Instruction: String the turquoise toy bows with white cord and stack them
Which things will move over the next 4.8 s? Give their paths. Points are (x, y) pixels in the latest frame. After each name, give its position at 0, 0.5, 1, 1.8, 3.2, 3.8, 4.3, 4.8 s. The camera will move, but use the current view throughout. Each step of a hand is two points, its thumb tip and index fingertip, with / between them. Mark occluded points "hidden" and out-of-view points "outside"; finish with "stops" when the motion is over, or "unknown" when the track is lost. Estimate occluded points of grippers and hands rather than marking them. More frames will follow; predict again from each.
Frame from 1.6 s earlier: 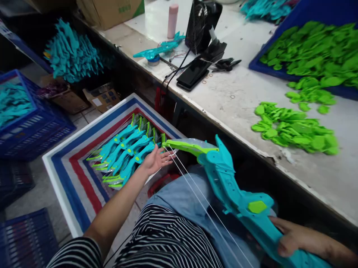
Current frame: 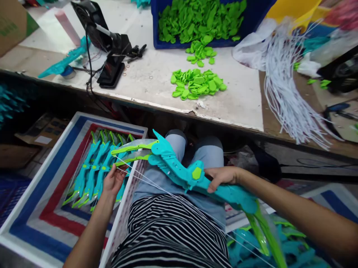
turquoise toy bow with green tips: (196, 173) (203, 164) (199, 178) (204, 181) (191, 185) (205, 189) (256, 213) (355, 184)
turquoise toy bow with green tips: (191, 184) (196, 181) (189, 190) (193, 191) (193, 191) (195, 198) (258, 247) (321, 203)
left hand: (116, 162)/(121, 163) (114, 139)/(131, 138) (139, 134)/(139, 135) (146, 132)/(143, 133) (147, 137)/(145, 138) (212, 194)/(213, 182) outside/(293, 246) outside
right hand: (206, 191)/(195, 186) (213, 176)/(199, 160) (209, 188)/(195, 173) (145, 131)/(143, 131) (164, 150)/(162, 149) (221, 196)/(205, 189) (262, 223)/(246, 206) (221, 154)/(228, 159)

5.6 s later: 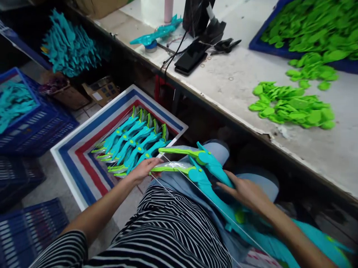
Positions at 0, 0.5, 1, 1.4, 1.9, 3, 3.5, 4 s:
turquoise toy bow with green tips: (308, 225) (258, 196) (260, 191) (257, 175) (254, 172) (258, 168) (269, 162) (268, 166)
turquoise toy bow with green tips: (239, 217) (239, 212) (235, 208) stops
left hand: (160, 156)/(162, 161) (166, 162)/(167, 159) (174, 136)/(171, 140) (172, 131)/(171, 135) (173, 130)/(171, 135) (179, 117)/(182, 121) (196, 125)/(190, 130) (186, 128)/(185, 129)

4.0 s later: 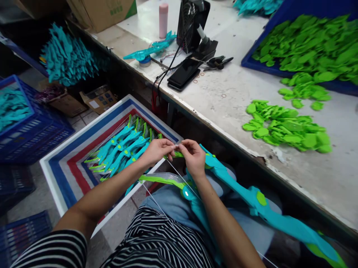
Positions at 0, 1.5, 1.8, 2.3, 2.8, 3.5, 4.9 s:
turquoise toy bow with green tips: (261, 199) (267, 203) (267, 203) (267, 204) (264, 201) stops
left hand: (177, 147)/(175, 149) (173, 149)/(174, 152) (174, 151)/(174, 153) (173, 152)/(171, 154) stops
right hand: (180, 145)/(179, 145) (177, 151)/(174, 154) (178, 150)/(175, 152) (179, 151)/(175, 153) (178, 151)/(175, 154) (178, 151)/(174, 152) (177, 152)/(176, 156)

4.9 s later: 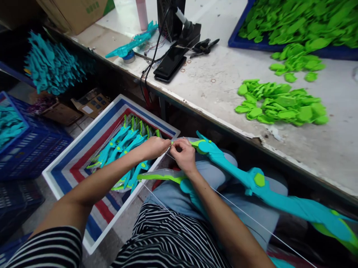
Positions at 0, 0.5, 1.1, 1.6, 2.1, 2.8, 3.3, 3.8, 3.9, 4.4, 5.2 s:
turquoise toy bow with green tips: (259, 179) (263, 182) (261, 179) (269, 190) (263, 188) stops
turquoise toy bow with green tips: (228, 229) (228, 229) (228, 229) (228, 229) (231, 246) (223, 255) (213, 259) outside (209, 267) (215, 261) (215, 263)
left hand: (168, 146)/(166, 148) (170, 141)/(173, 141) (168, 141)/(171, 140) (169, 150)/(174, 154) (135, 168)/(138, 172) (140, 176)/(142, 179) (141, 169)/(145, 163) (151, 165)/(154, 162) (155, 165)/(156, 162) (158, 162)/(157, 168) (158, 160)/(157, 166)
right hand: (172, 145)/(172, 149) (174, 143)/(173, 146) (196, 151)/(196, 138) (220, 167)/(217, 157) (216, 164)/(215, 156) (142, 174)/(141, 174) (143, 171)/(142, 172) (161, 153)/(162, 155) (157, 157)/(158, 159) (158, 158)/(158, 159) (159, 159)/(156, 161)

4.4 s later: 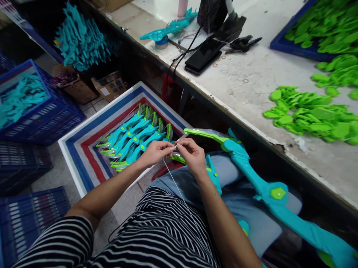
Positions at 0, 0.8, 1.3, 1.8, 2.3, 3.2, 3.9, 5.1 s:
turquoise toy bow with green tips: (242, 231) (244, 232) (246, 231) (247, 232) (247, 233) (247, 231) (255, 234) (252, 245)
left hand: (177, 148)/(174, 154) (178, 146)/(175, 153) (176, 144)/(175, 147) (177, 142)/(176, 146) (174, 146)/(175, 147) (173, 146)/(173, 147) (176, 146)/(176, 149) (172, 149)/(175, 144)
right hand: (178, 145)/(177, 146) (179, 146)/(175, 147) (182, 143)/(179, 146) (179, 145)/(174, 145) (178, 146)/(173, 146) (179, 145)/(176, 147) (180, 146)/(178, 150) (207, 162)/(208, 156)

